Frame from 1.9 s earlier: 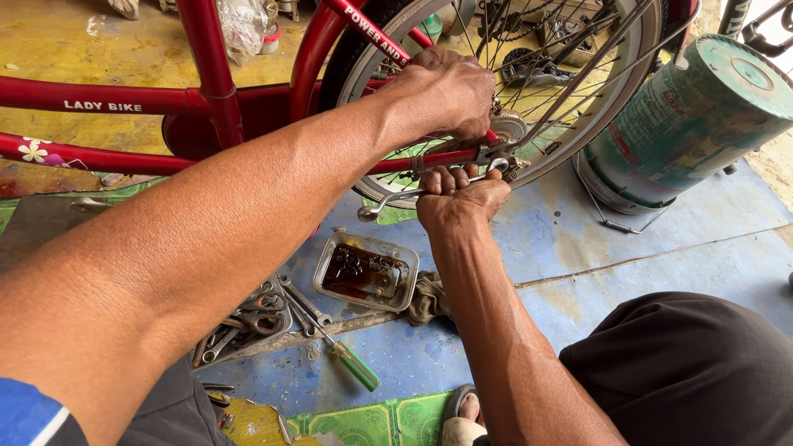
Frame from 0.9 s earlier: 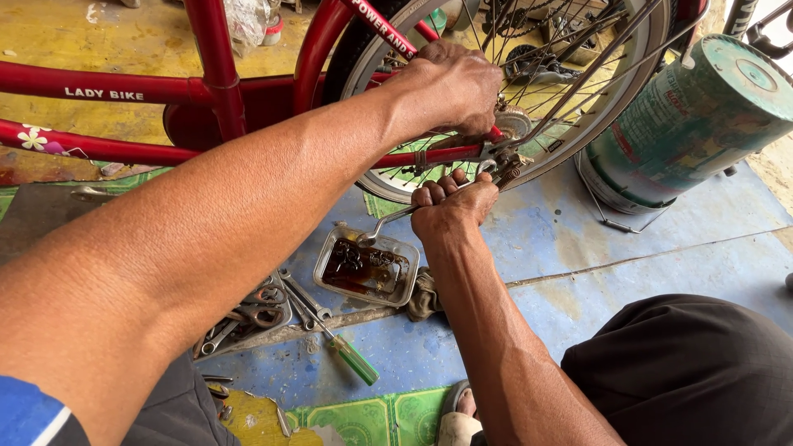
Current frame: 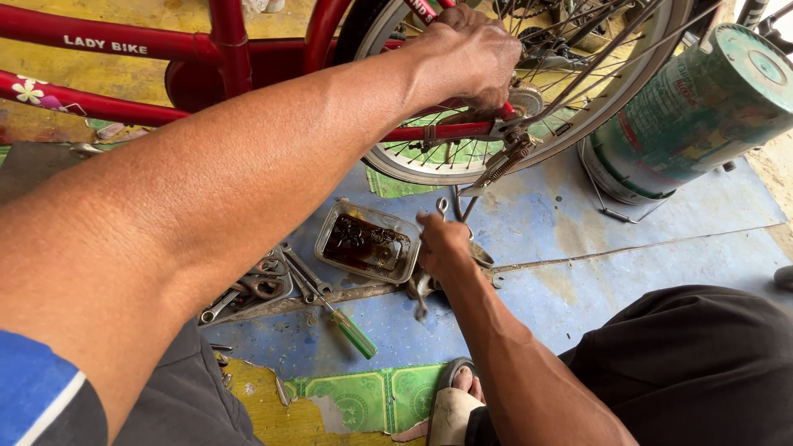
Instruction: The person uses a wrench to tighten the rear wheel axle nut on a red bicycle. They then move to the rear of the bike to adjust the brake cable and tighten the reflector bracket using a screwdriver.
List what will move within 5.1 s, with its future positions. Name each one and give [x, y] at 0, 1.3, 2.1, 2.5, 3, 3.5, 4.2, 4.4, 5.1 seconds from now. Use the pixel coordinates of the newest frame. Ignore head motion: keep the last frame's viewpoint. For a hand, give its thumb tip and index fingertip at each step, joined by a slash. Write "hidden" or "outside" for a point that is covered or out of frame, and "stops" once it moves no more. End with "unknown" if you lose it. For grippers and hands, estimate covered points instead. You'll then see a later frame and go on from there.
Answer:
silver offset ring wrench: [432, 254] [438, 317] [427, 285] [418, 265] [401, 280] [491, 223] hidden hidden outside
dirty brown rag: [441, 268] [458, 256] stops
left hand: [479, 85]/[476, 72] [484, 102]/[477, 77] [475, 91]/[477, 76] [481, 93]/[478, 75] [471, 135]/[476, 118] [428, 152]/[444, 149] outside unknown
right hand: [420, 215]/[424, 225] [375, 290]/[393, 305] [397, 264]/[405, 272] [391, 233]/[395, 244] [367, 243]/[374, 261] [454, 202]/[458, 237] outside unknown

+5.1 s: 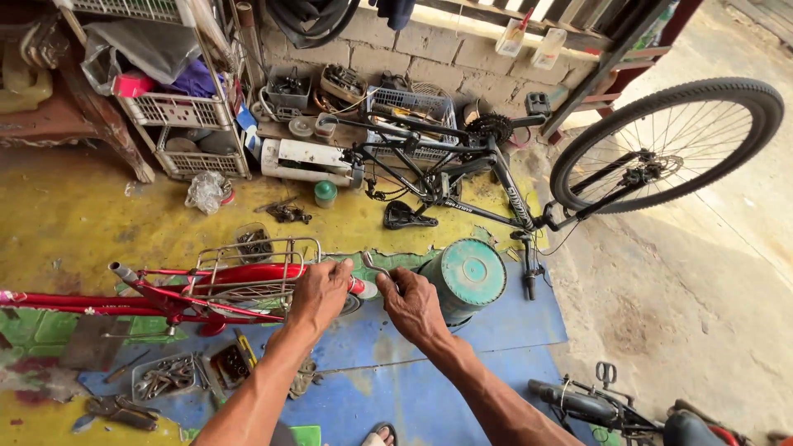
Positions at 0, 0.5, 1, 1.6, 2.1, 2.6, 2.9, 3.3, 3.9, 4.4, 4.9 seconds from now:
silver offset ring wrench: [387, 275] [385, 230] [369, 192] [329, 173] [315, 187] [297, 209] [288, 216] [280, 231] [281, 245] stops
red lady bicycle: [186, 297] [186, 297] [186, 297] [186, 297] [186, 297] [186, 297] [186, 297] [186, 297] [202, 300] [226, 300] [211, 306]
left hand: [350, 260]/[342, 280] [348, 224]/[346, 247] [324, 214]/[326, 225] [300, 192]/[297, 212] [294, 211]/[288, 227] [273, 247]/[273, 259] [265, 237]/[261, 247] [272, 243]/[263, 248] [267, 235]/[271, 250] [263, 230]/[256, 224] [252, 240]/[246, 238]
right hand: [380, 274]/[386, 284] [379, 231]/[385, 241] [364, 198]/[371, 214] [327, 185]/[331, 191] [312, 196]/[317, 200] [294, 218]/[300, 223] [281, 224]/[288, 229] [274, 237]/[283, 244] [273, 252]/[282, 258] [264, 248]/[269, 255] [266, 254]/[265, 255]

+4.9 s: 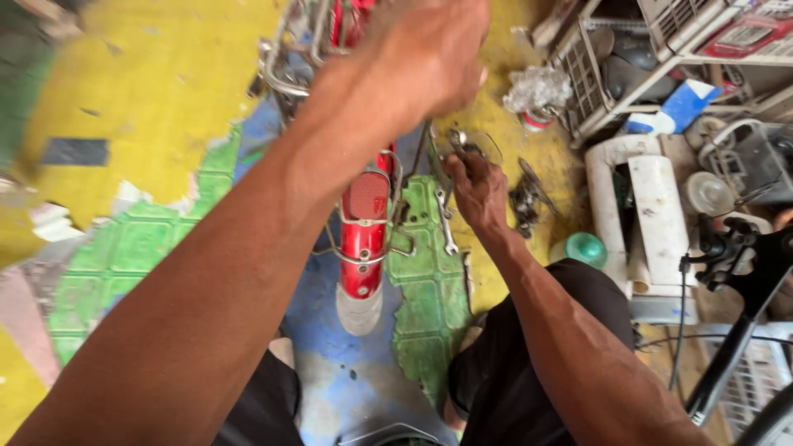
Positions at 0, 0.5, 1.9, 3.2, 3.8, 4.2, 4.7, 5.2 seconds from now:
silver offset ring wrench: [460, 151] [454, 171] [477, 103] [453, 137] [434, 136] [436, 164] [430, 189] [423, 199]
red lady bicycle: [359, 87] [360, 61] [355, 57] [357, 58] [373, 69] [371, 83] [372, 80] [367, 76]
left hand: [456, 60]/[457, 46] [438, 71]/[448, 66] [470, 84]/[462, 86] [439, 56]/[442, 26] [451, 27]/[434, 22] [448, 21]/[434, 19] [445, 25]/[431, 31] [435, 26]/[422, 31]
right hand: [453, 153]/[453, 160] [441, 170]/[449, 181] [469, 94]/[473, 80] [431, 160]/[436, 165] [416, 154]/[415, 167] [407, 175]/[405, 181] [407, 185]/[406, 191] [402, 189]/[408, 194]

